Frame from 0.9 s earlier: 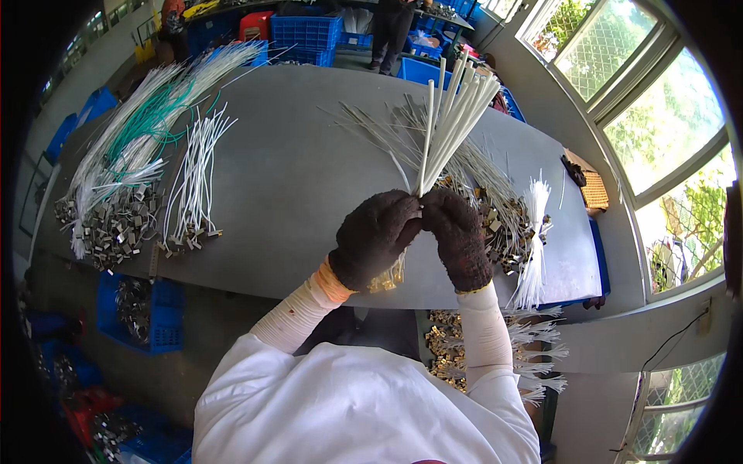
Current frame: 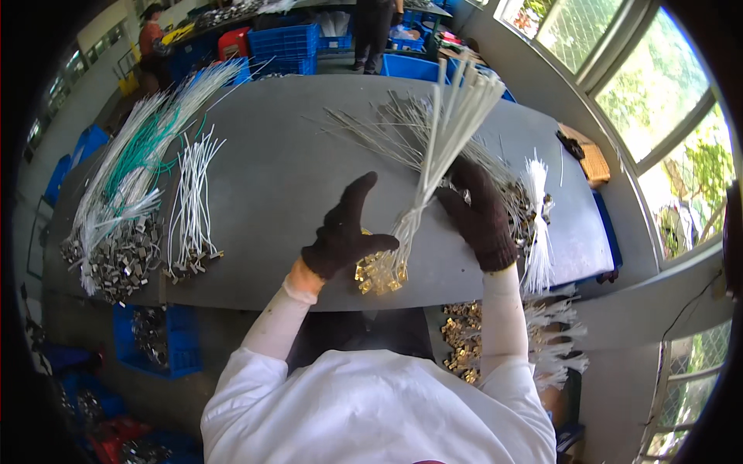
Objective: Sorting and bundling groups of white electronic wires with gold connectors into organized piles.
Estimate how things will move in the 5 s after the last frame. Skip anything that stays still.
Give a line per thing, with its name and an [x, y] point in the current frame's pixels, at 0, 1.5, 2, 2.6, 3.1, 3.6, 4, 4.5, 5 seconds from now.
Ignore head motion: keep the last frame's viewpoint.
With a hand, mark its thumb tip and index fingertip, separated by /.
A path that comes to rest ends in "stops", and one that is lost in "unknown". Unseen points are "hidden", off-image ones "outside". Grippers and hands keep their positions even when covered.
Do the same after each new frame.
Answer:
white wire bundle with gold connectors: [430, 186] [471, 403] hidden hidden hidden hidden hidden hidden hidden
white wire bundle with gold connectors: [192, 206] [192, 206] [192, 206] [203, 197] [211, 202] [263, 176] [352, 169] [364, 135] [373, 162]
left hand: [394, 225]/[386, 190] [385, 276]/[382, 262] [293, 240]/[282, 220] [194, 199]/[186, 215] [212, 203]/[202, 199] [269, 197]/[262, 182] [370, 207]/[352, 150] [396, 161]/[383, 122] [401, 153]/[394, 139]
right hand: [439, 196]/[444, 164] [468, 402]/[474, 403] [443, 357]/[441, 350] [538, 133]/[535, 114] [455, 345]/[459, 338] [395, 262]/[389, 247] [354, 155]/[363, 106] [325, 117]/[338, 84] [390, 278]/[385, 266]

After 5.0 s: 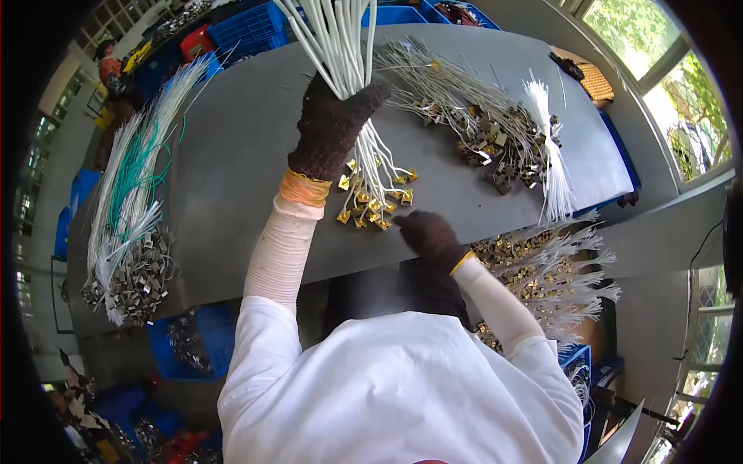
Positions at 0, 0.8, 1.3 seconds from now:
left hand: [384, 91]/[373, 79] [387, 103]/[359, 58] [384, 106]/[355, 63]
right hand: [406, 228]/[398, 216] [384, 239]/[374, 220] [372, 244]/[364, 231]

